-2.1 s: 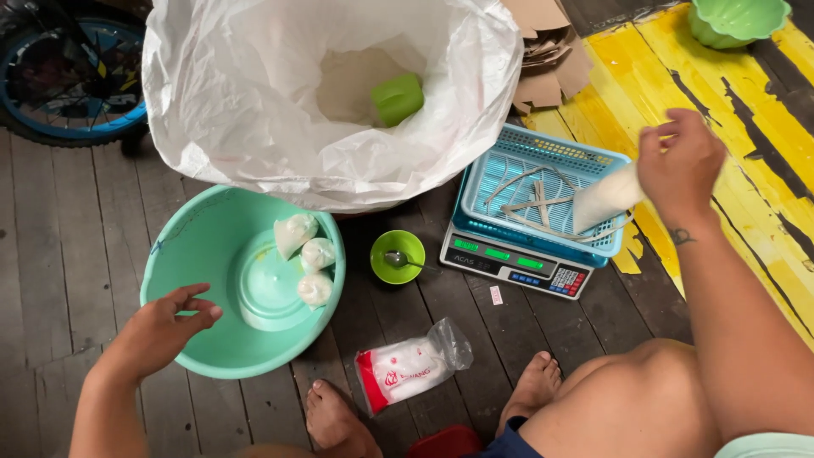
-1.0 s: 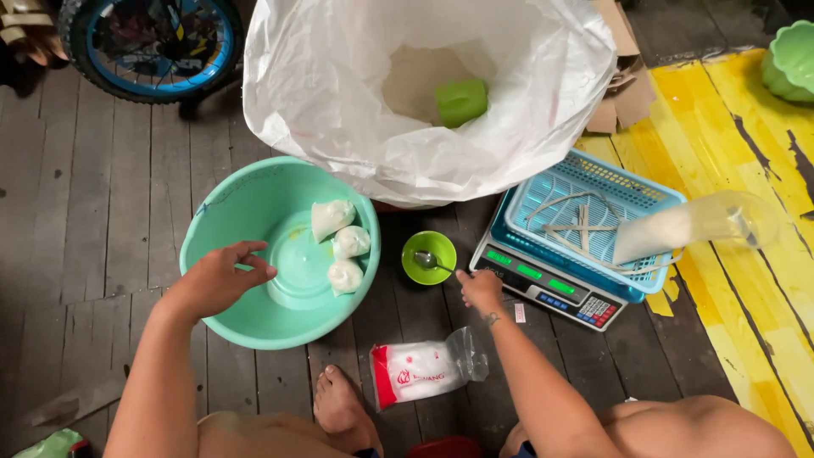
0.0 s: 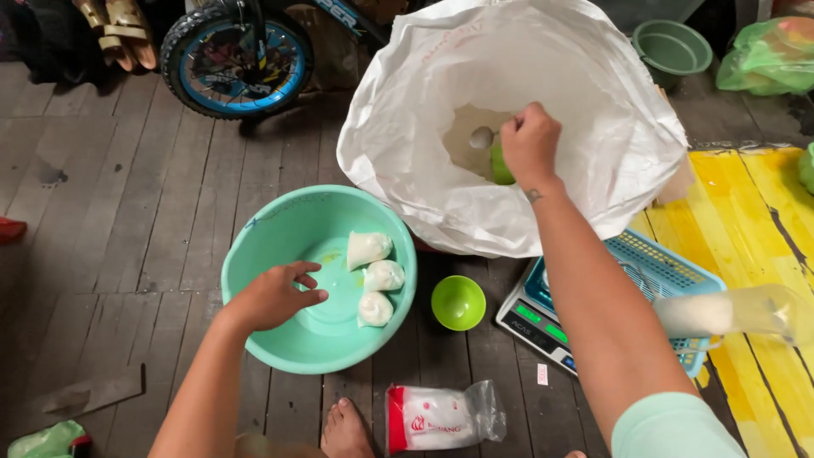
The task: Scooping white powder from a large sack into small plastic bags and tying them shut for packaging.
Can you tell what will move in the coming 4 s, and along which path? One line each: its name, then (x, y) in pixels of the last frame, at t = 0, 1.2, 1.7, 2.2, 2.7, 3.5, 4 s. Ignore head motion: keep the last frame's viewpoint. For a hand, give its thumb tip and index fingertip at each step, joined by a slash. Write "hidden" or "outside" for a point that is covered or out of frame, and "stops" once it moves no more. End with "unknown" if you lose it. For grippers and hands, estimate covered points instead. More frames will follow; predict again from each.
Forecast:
metal spoon: (492, 137) (515, 151) (531, 157) (549, 160) (667, 173) outside outside
left hand: (322, 299)/(317, 272) (333, 299)/(326, 270) (339, 299)/(329, 271) (339, 299)/(332, 271) (340, 296)/(333, 271) (317, 293)/(308, 273) (320, 293)/(313, 274)
right hand: (518, 123)/(519, 128) (559, 166)/(560, 163) (576, 170)/(576, 168) (600, 178)/(605, 177) (760, 199)/(779, 202) outside outside

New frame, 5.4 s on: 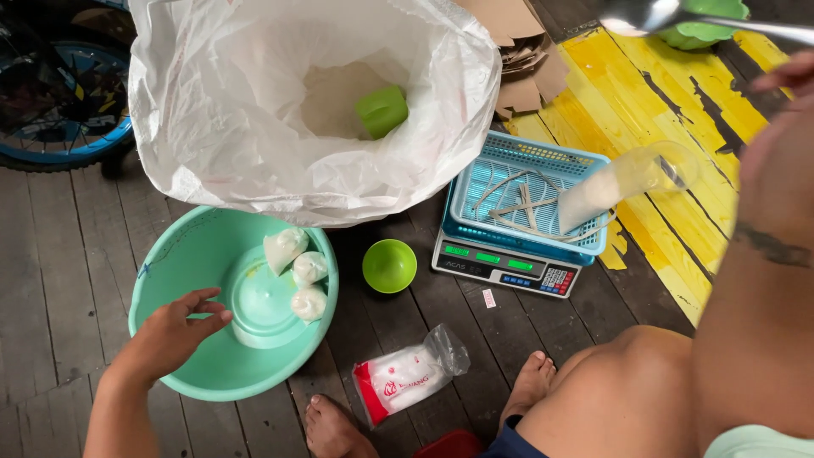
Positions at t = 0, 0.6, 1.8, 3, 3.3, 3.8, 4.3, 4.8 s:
metal spoon: (700, 19) (345, 120) (374, 98) (695, 126) (714, 166) (674, 178) (678, 150) (683, 115)
right hand: (813, 40)/(793, 20) (361, 95)/(365, 99) (424, 95)/(425, 91) (788, 141)/(796, 142) (780, 184)/(783, 182) (720, 181)/(713, 180) unknown

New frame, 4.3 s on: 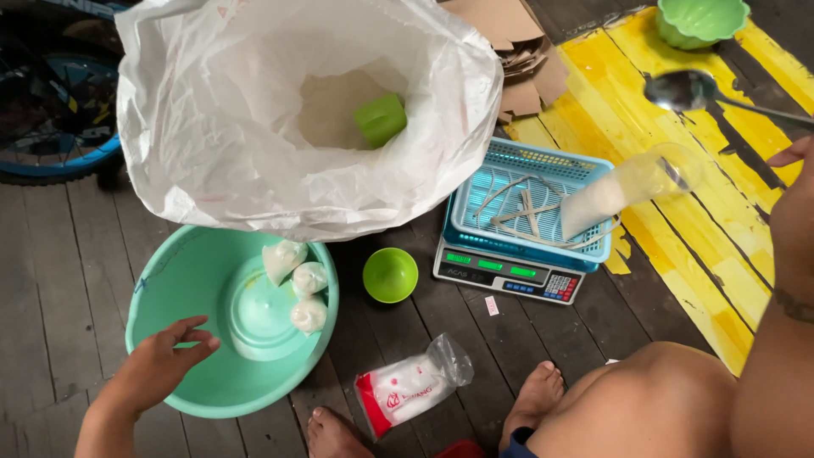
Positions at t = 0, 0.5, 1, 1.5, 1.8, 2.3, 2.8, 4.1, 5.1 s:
metal spoon: (683, 160) (691, 125) (693, 127) (414, 275) (399, 277) stops
small clear plastic bag of white powder: (594, 204) (594, 204) (594, 204) (594, 204) (594, 204) (594, 204) (594, 204) (635, 168) (401, 330)
left hand: (215, 338)/(206, 320) (214, 339)/(206, 323) (219, 332)/(210, 315) (219, 340)/(211, 316) (218, 342)/(209, 318) (229, 338)/(218, 314) (239, 305)/(237, 282) (211, 320)/(195, 309) (391, 353)/(393, 332)

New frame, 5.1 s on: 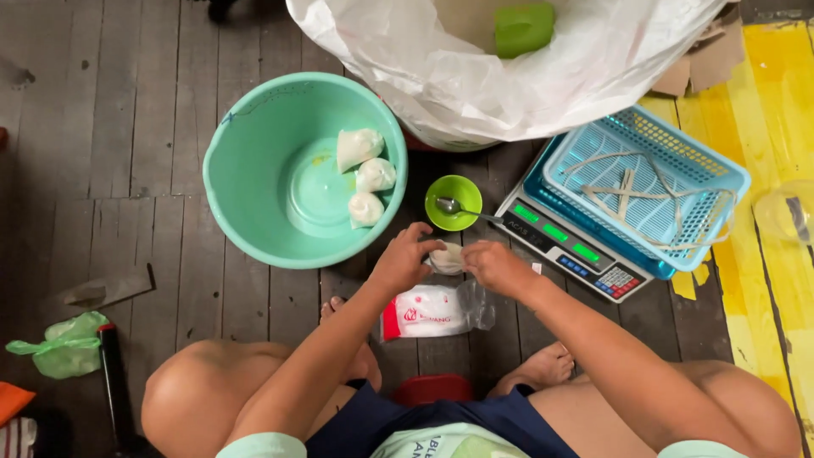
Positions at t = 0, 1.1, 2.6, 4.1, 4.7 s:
left hand: (429, 274)/(439, 256) (434, 262)/(431, 261) (430, 259)/(425, 255) (434, 250)/(428, 251) (429, 252)/(427, 253)
right hand: (461, 268)/(465, 270) (446, 277)/(471, 229) (452, 262)/(459, 252) (453, 249)/(454, 253) (454, 251)/(454, 254)

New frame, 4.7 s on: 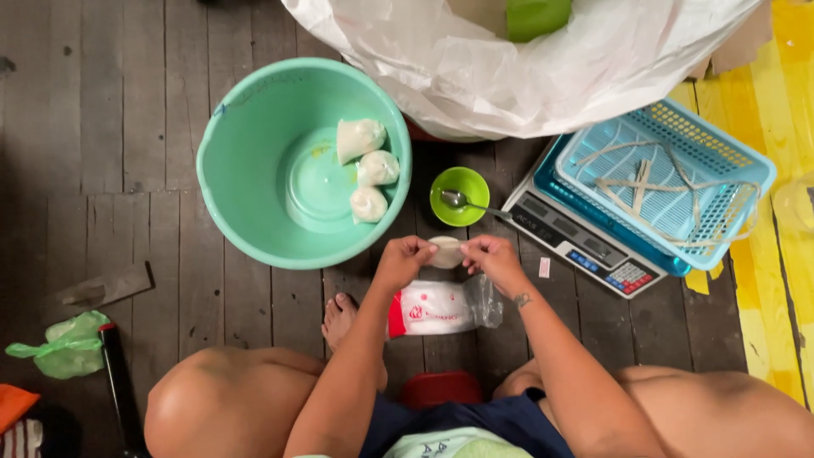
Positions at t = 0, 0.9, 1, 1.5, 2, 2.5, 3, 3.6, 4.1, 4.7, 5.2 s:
left hand: (436, 247)/(434, 249) (416, 247)/(428, 241) (415, 249)/(428, 240) (429, 254)/(427, 241) (427, 255)/(427, 253) (429, 252)/(426, 249) (433, 260)/(430, 252) (430, 254)/(428, 256) (427, 251)/(424, 255) (427, 243)/(423, 245) (427, 252)/(426, 251)
right hand: (462, 246)/(462, 249) (466, 251)/(464, 246) (468, 252)/(464, 247) (469, 247)/(469, 242) (468, 258)/(466, 248) (464, 250)/(463, 253) (459, 264)/(458, 253) (456, 257)/(456, 253) (458, 258)/(460, 253) (460, 248)/(461, 240) (464, 254)/(461, 249)

